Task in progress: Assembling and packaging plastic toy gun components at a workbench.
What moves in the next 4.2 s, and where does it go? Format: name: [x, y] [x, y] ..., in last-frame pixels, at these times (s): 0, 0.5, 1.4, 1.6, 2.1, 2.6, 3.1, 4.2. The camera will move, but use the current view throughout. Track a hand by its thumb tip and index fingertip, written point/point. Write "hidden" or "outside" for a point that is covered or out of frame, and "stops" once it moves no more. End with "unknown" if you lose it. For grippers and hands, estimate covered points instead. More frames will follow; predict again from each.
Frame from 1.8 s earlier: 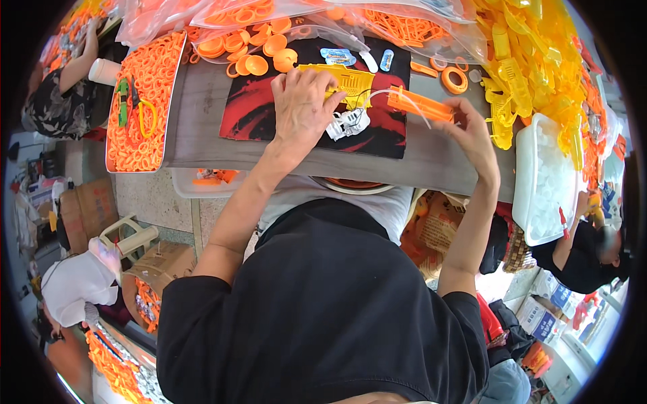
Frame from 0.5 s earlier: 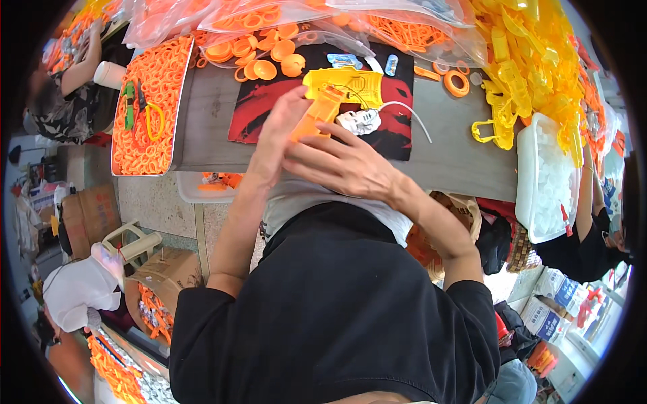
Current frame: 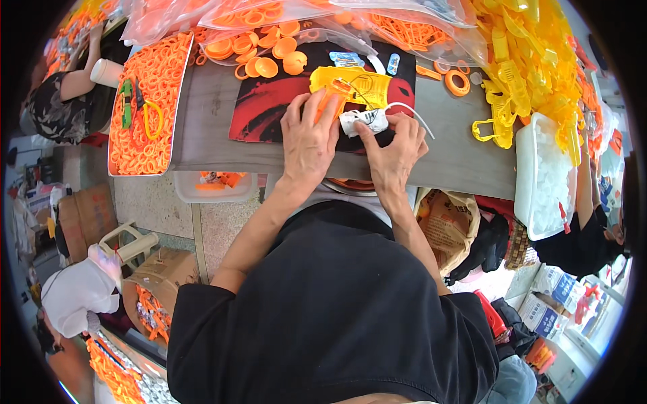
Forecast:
yellow toy gun shell: [352, 86] [354, 92] [353, 94] stops
orange battery grip: [329, 104] [332, 106] [329, 101] [332, 99] [343, 87] hidden hidden [327, 110]
white motor unit with tube: [364, 122] [374, 119] [368, 123] [370, 122] [378, 120] stops
left hand: [333, 124]/[333, 99] [332, 121]/[334, 98] [333, 118]/[333, 95] [334, 116]/[334, 93] [341, 106]/[356, 80] [341, 106]/[354, 82] [337, 109]/[349, 83] [229, 73]/[229, 61]
right hand: [359, 127]/[387, 117] [371, 97]/[373, 82] [365, 102]/[358, 92] [367, 101]/[359, 91] [362, 103]/[360, 95] [458, 70]/[460, 70] [460, 5]/[455, 1] [457, 110]/[453, 117]

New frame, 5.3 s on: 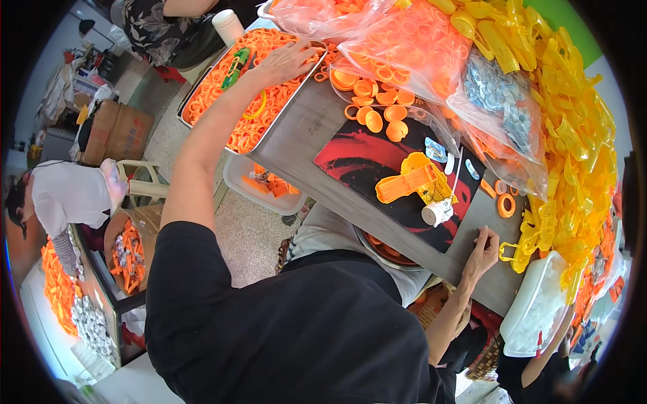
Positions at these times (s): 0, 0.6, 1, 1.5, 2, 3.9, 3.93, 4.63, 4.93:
yellow toy gun shell: [428, 180] [428, 180] [428, 180] [428, 180] [428, 180] [434, 188] [436, 190] [431, 192] [431, 196]
orange battery grip: [404, 184] [404, 184] [404, 184] [404, 184] [404, 184] [402, 196] [403, 198] [407, 197] [404, 202]
white motor unit with tube: [438, 212] [438, 212] [438, 212] [438, 212] [438, 212] [438, 212] [438, 212] [450, 207] [458, 205]
handful of orange trigger rings: hidden hidden [481, 190] [508, 225] [505, 219] stops
left hand: [312, 66]/[315, 51] [299, 61]/[303, 46] [477, 196]/[487, 184] [523, 215]/[525, 205] [440, 155]/[446, 144] [421, 190]/[422, 172] [423, 190]/[424, 172] [424, 199]/[427, 193] [438, 206]/[456, 191]
right hand: [486, 228]/[481, 231] [484, 229]/[482, 232] [481, 236]/[487, 235] [496, 255]/[500, 252] [479, 227]/[483, 224] [408, 223]/[414, 205] [408, 223]/[415, 206] [465, 194]/[469, 191] [473, 187]/[455, 208]

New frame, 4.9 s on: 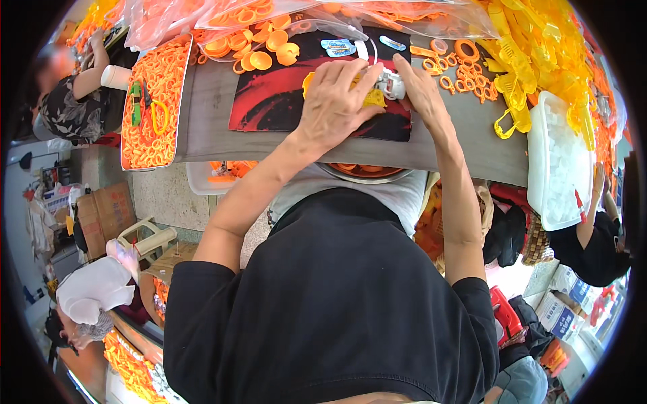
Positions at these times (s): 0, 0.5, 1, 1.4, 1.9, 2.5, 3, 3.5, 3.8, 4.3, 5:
yellow toy gun shell: [349, 91] [365, 101] [361, 103] [349, 102] [343, 103] [353, 98] [357, 89] [359, 88] [361, 88] [363, 92] [341, 76]
orange battery grip: [327, 114] [325, 126] [318, 131] [324, 128] [316, 132] [312, 128] [318, 113] [319, 112] [317, 110] [319, 119] hidden
white motor unit with tube: [390, 84] [365, 75] [355, 81] [372, 85] [363, 77] [343, 70] [358, 69] [363, 71] [368, 72] [370, 80] [357, 79]
orange trigger ring: hidden [344, 116] [340, 118] [351, 113] [341, 116] [331, 115] [336, 105] [336, 103] [336, 99] [341, 104] hidden
left hand: [369, 97]/[374, 70] [356, 94]/[356, 61] [353, 94]/[356, 66] [369, 93]/[369, 68] [358, 90]/[358, 64] [343, 87]/[345, 61] [342, 81]/[353, 54] [349, 84]/[360, 62] [352, 82]/[367, 60] [344, 89]/[369, 64] [349, 109]/[352, 94]
right hand: [397, 58]/[398, 90] [387, 84]/[384, 74] [377, 117]/[377, 114] [371, 94]/[377, 83] [355, 103]/[362, 91] [367, 115]/[382, 67] [365, 104]/[378, 59] [367, 103]/[379, 58] [367, 99]/[380, 58] [370, 107]/[378, 62] [364, 102]/[368, 77]

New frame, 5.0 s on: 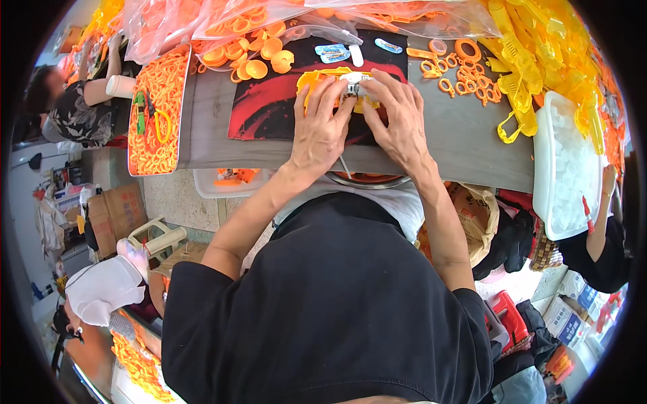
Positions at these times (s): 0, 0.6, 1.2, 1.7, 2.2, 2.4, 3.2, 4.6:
yellow toy gun shell: [336, 83] [351, 89] [341, 91] [233, 97] [218, 83] stops
orange battery grip: hidden hidden hidden [206, 128] [203, 100] stops
white motor unit with tube: [355, 85] [368, 87] [363, 93] [246, 90] [231, 78] stops
orange trigger ring: hidden hidden [333, 108] [264, 101] [213, 101] stops
yellow toy gun shell: hidden hidden hidden hidden hidden [524, 63] [489, 11] [352, 75]
left hand: [347, 115]/[350, 100] [338, 97]/[348, 80] [351, 117]/[340, 83] [244, 106]/[233, 78] [335, 120]/[351, 98] [339, 123]/[357, 102] [342, 111]/[340, 80] [241, 170]/[228, 154]
right hand: [363, 109]/[366, 82] [375, 95]/[379, 79] [430, 92]/[436, 87] [414, 99]/[416, 91] [483, 79]/[487, 71] [538, 70]/[544, 65] [497, 24]/[504, 15] [370, 85]/[366, 73]

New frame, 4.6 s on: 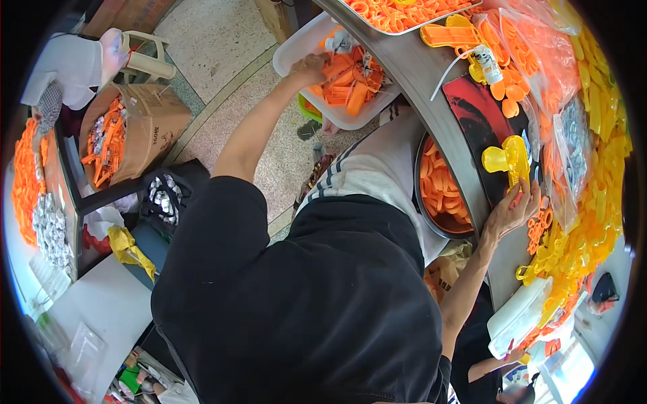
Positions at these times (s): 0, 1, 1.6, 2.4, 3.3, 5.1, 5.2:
white motor unit with tube: hidden [321, 64] [499, 120] [507, 172] [499, 197] stops
orange battery grip: hidden hidden [465, 199] [487, 211] [533, 241] [526, 220] [525, 219]
left hand: [326, 84]/[328, 59] [329, 80]/[323, 58] [508, 143]/[513, 100] [522, 199]/[540, 179] [503, 154]/[514, 133] [506, 167]/[505, 158] [506, 166]/[505, 158]
right hand: [517, 184]/[523, 177] [517, 187]/[524, 181] [481, 177]/[501, 155] [546, 208]/[541, 189] [519, 197]/[515, 189] [520, 232]/[533, 225] [518, 232]/[530, 225]

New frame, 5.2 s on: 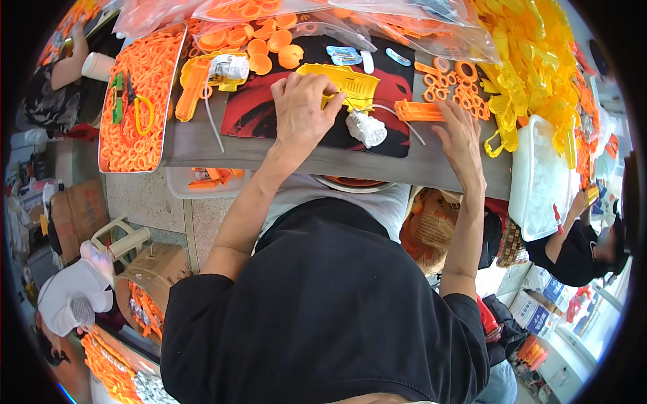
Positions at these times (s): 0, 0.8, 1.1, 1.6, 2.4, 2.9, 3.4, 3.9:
white motor unit with tube: [366, 128] [366, 128] [335, 133] [378, 94] [373, 83] [374, 91] [375, 100] [378, 95]
orange battery grip: [421, 111] [309, 112] [315, 103] [313, 99] [324, 97] [325, 97] [318, 92] [324, 89]
left hand: [343, 98]/[333, 95] [295, 83]/[297, 71] [326, 118]/[322, 86] [312, 112]/[313, 92] [323, 112]/[322, 92] [325, 113]/[325, 93] [322, 104]/[318, 86] [324, 104]/[322, 86]
right hand: [439, 123]/[445, 102] [336, 139]/[308, 118] [328, 158]/[349, 117] [378, 99]/[383, 90] [356, 84]/[357, 79] [354, 77]/[349, 72] [368, 93]/[362, 79] [390, 107]/[373, 82]

